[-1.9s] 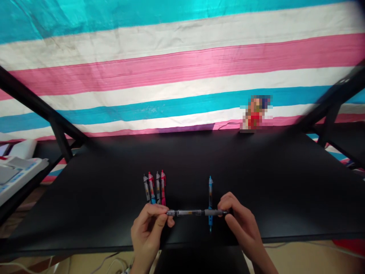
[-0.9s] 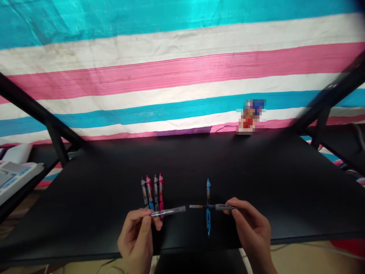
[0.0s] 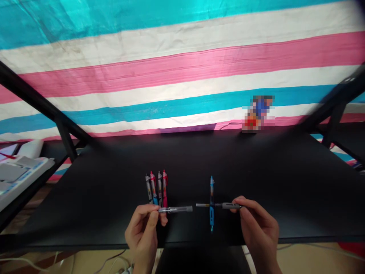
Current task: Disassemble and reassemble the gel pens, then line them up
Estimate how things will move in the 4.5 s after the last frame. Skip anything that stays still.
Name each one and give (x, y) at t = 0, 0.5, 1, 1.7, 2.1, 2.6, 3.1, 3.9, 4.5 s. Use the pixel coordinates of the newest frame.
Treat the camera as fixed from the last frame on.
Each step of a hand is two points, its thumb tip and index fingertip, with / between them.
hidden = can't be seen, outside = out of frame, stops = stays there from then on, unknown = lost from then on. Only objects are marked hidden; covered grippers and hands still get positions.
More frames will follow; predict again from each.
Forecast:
gray gel pen: (198, 207) (196, 211) (195, 211) (194, 213) (199, 214) (201, 205) (167, 185) (167, 186) (173, 190)
left hand: (156, 210)/(157, 210) (166, 210)/(167, 213) (164, 211)/(164, 214) (163, 212)/(163, 216) (169, 210)/(171, 216) (187, 200)/(173, 183) (170, 174)/(167, 159) (168, 171)/(163, 161) (174, 175)/(173, 164)
right hand: (241, 208)/(237, 203) (221, 213)/(216, 211) (220, 211)/(217, 212) (217, 213)/(213, 214) (227, 210)/(230, 228) (221, 227)/(219, 231) (217, 220)/(216, 224) (218, 218)/(216, 224) (217, 217)/(216, 223)

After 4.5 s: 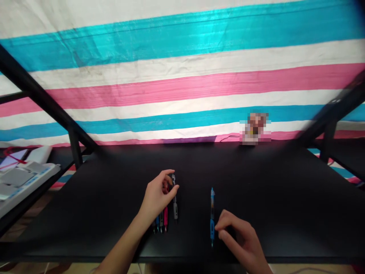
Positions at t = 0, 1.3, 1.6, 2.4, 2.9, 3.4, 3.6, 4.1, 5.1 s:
blue gel pen: (212, 217) (207, 229) (201, 226) (199, 227) (196, 223) (196, 224) (196, 224) (198, 221) (202, 222)
left hand: (176, 185)/(175, 174) (205, 228)/(211, 226) (186, 222)/(197, 217) (174, 225)/(180, 222) (170, 222)/(176, 217) (169, 221)/(173, 217) (169, 222)/(173, 217) (168, 221)/(170, 218) (165, 221)/(168, 219)
right hand: (219, 230)/(217, 236) (211, 230)/(212, 240) (223, 219)/(223, 241) (220, 222)/(226, 242) (222, 223)/(223, 237) (224, 221)/(223, 234) (220, 223)/(221, 231) (228, 221)/(228, 221) (245, 223)/(242, 225)

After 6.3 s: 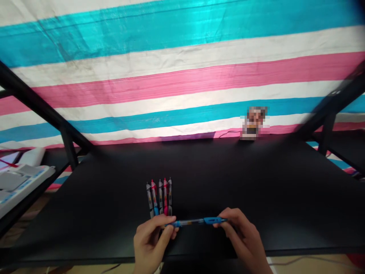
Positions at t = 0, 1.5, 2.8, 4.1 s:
gray gel pen: (170, 199) (170, 199) (170, 199) (179, 204)
blue gel pen: (198, 221) (181, 194) (177, 192) (183, 203)
gray gel pen: (150, 202) hidden hidden (163, 191)
pink-topped gel pen with blue grip: (155, 201) (155, 201) (155, 201) (168, 188)
gray gel pen: (160, 200) (160, 200) (160, 200) (172, 185)
pink gel pen: (165, 199) (165, 199) (165, 199) (175, 204)
left hand: (171, 224)/(174, 221) (176, 176)/(168, 166) (179, 180)/(176, 168) (192, 238)/(189, 196)
right hand: (223, 220)/(218, 224) (221, 221)/(214, 215) (221, 223)/(215, 222) (220, 223)/(215, 222)

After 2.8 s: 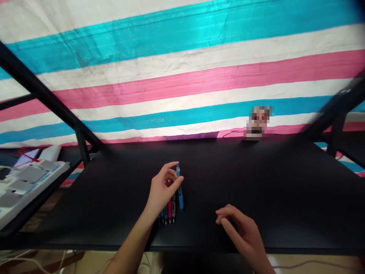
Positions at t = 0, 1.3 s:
gray gel pen: (173, 203) (182, 199)
blue gel pen: (180, 188) (186, 199)
pink-topped gel pen with blue grip: (163, 215) (171, 185)
gray gel pen: (166, 212) (175, 181)
pink gel pen: (169, 207) (178, 199)
left hand: (182, 176)/(180, 166) (193, 232)/(191, 193)

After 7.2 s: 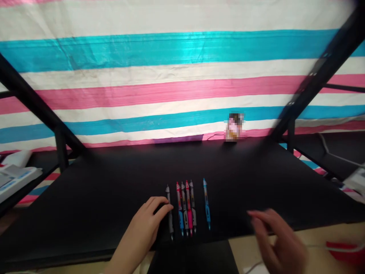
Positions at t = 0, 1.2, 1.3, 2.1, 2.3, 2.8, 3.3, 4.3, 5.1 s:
gray gel pen: (170, 212) (174, 204) (176, 198) (189, 199) (190, 200) (192, 200) (190, 199) (188, 197) (191, 200)
left hand: (158, 211)/(173, 209) (162, 201)/(175, 201) (163, 199)/(178, 196) (174, 195)/(174, 195) (175, 195)/(175, 196) (174, 197)/(173, 198) (172, 199)/(171, 198) (174, 196)/(172, 198) (170, 198)/(170, 200)

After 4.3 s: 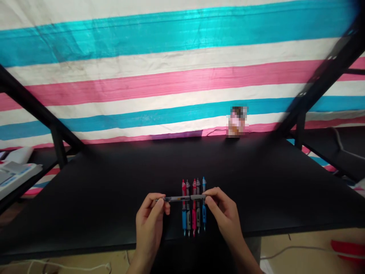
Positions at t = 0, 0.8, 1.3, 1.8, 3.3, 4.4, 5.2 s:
gray gel pen: (181, 198) (184, 200) (182, 202) (181, 202) (181, 201) (178, 199) (174, 192)
left hand: (165, 197)/(165, 198) (161, 198)/(163, 200) (160, 199)/(162, 202) (158, 197)/(161, 201) (158, 198)/(158, 202) (158, 196)/(158, 201) (160, 188)/(158, 184)
right hand: (207, 196)/(204, 202) (208, 197)/(206, 209) (206, 199)/(208, 215) (207, 196)/(207, 212) (205, 201)/(203, 203) (205, 200)/(202, 203) (198, 199)/(199, 212)

